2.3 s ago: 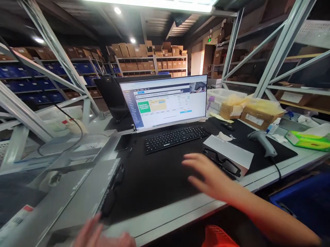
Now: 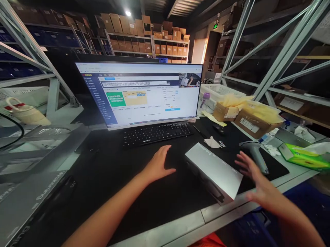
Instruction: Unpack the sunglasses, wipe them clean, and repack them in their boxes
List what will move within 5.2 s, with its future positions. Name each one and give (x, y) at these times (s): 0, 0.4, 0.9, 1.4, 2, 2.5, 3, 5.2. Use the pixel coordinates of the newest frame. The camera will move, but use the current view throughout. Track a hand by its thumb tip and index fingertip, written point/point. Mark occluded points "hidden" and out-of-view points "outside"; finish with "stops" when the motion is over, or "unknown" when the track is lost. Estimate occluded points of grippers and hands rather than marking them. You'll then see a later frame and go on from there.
silver box sleeve with glasses print: (213, 173) (192, 168) (146, 170) (147, 172) (164, 167) (169, 169) (180, 179) (166, 169)
left hand: (174, 169)/(172, 147) (161, 162)/(166, 151) (120, 171)/(127, 167) (122, 170)/(129, 167) (130, 170)/(144, 176) (129, 174)/(148, 189) (157, 236)/(148, 193) (138, 203)/(132, 163)
right hand: (234, 182)/(237, 152) (209, 189)/(227, 154) (179, 170)/(173, 155) (177, 168)/(178, 171) (196, 152)/(197, 156) (196, 162)/(197, 165) unknown

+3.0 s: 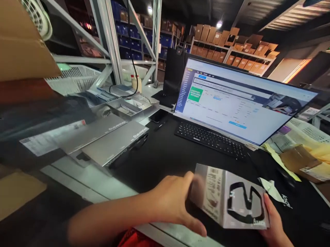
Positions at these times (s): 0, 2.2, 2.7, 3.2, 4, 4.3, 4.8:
silver box sleeve with glasses print: (229, 199) (215, 177) (210, 176) (197, 162) (184, 165) (192, 157) (177, 145)
silver inner box tray: hidden hidden hidden (246, 186) (247, 172) (241, 181) (228, 200)
left hand: (204, 235)/(197, 187) (184, 188)/(189, 151) (179, 182)/(184, 149) (171, 165)/(173, 136) (196, 162)/(179, 140) (197, 138)/(171, 143) (178, 125)/(168, 126)

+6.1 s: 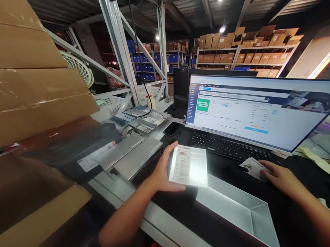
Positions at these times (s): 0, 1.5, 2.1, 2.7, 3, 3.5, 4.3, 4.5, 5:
silver box sleeve with glasses print: (189, 168) (181, 164) (176, 157) stops
silver inner box tray: (237, 209) (237, 209) (237, 209) (232, 192) (235, 161) stops
black zip glasses case: (242, 180) (246, 184) (249, 178) (273, 169) (293, 162) (243, 190) (240, 199) (245, 188) (238, 154)
printed product leaflet: (254, 168) (227, 204) (227, 204) (227, 204) hidden hidden hidden hidden hidden
left hand: (183, 191)/(174, 144) (183, 184)/(173, 141) (171, 162)/(164, 131) (223, 202)/(221, 207) (233, 171)/(235, 175) (245, 207)/(234, 166) (237, 216)/(230, 174) (244, 201)/(231, 165) unknown
right hand: (264, 168)/(257, 163) (260, 200)/(249, 175) (260, 180)/(253, 173) unknown

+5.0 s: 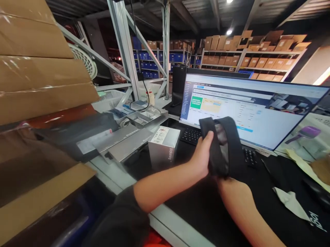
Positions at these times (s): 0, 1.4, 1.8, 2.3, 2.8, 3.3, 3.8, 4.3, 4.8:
black zip glasses case: (222, 148) (212, 189) (217, 192) (214, 204) (219, 192) (211, 186) (212, 181) (209, 181) (218, 195)
grey pouch with blue drawstring: (222, 143) (250, 166) (262, 175) (244, 180) (250, 189) (254, 190) (254, 190) (254, 190) (248, 189)
small pale packet: hidden (208, 193) (210, 195) (213, 197) (217, 199) (214, 193) (212, 189) (210, 184) (274, 174)
right hand: (226, 183)/(221, 189) (260, 162)/(253, 157) (265, 169)/(259, 166) (258, 181)/(251, 182) (248, 189)/(237, 182) (225, 202)/(222, 192) (222, 193)/(222, 194) (217, 182)/(216, 187) (248, 189)/(244, 173)

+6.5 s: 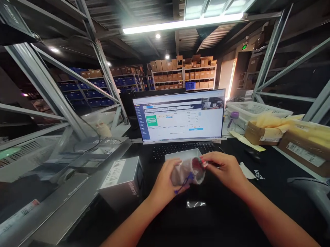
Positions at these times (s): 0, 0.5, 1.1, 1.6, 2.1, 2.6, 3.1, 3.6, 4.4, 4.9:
grey pouch with blue drawstring: (186, 172) (179, 161) (184, 179) (184, 179) (184, 179) (184, 179) (184, 179) (184, 179) (184, 179) hidden
red mirrored sunglasses: (198, 168) (215, 150) (195, 159) (184, 148) (192, 159) (192, 170) (196, 172) (191, 165) (187, 159) (188, 160)
white cleaning cloth: (246, 172) (246, 172) (246, 172) (246, 172) (246, 172) (246, 172) (246, 172) (246, 172) (242, 170) (227, 169)
left hand: (186, 184)/(183, 163) (169, 170)/(175, 167) (178, 164)/(180, 152) (164, 151)/(169, 159) (174, 161)/(175, 165) (182, 183)/(182, 157) (181, 180)/(185, 184) (179, 172)/(181, 177) (180, 169)/(178, 171) (179, 167)/(178, 173)
right hand: (204, 164)/(199, 163) (227, 147)/(226, 145) (212, 156)/(209, 154) (207, 152)/(204, 157) (215, 166)/(214, 165) (215, 164)/(209, 164) (214, 164)/(209, 161) (246, 162)/(248, 162) (236, 164)/(238, 162) unknown

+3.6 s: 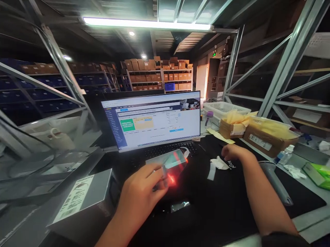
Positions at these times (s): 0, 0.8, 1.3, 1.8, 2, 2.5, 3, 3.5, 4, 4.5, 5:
red mirrored sunglasses: (171, 169) (166, 163) (167, 165) (166, 164) (166, 165) (173, 165) (176, 170) (173, 169) (172, 165) (176, 173) (176, 180)
white cleaning cloth: (220, 163) (218, 162) (202, 165) (147, 177) (159, 172) (173, 164) (185, 163) (184, 166) (184, 170) hidden hidden
left hand: (158, 179)/(161, 185) (160, 175)/(158, 178) (158, 174)/(158, 181) (159, 174)/(161, 176) (167, 177)/(165, 180) (170, 179)/(174, 177) (173, 180)/(175, 177) (168, 179)/(170, 178) (167, 180)/(170, 182) (158, 179)/(159, 189) (161, 187)/(166, 190)
right hand: (220, 156)/(222, 155) (213, 159)/(215, 157) unknown

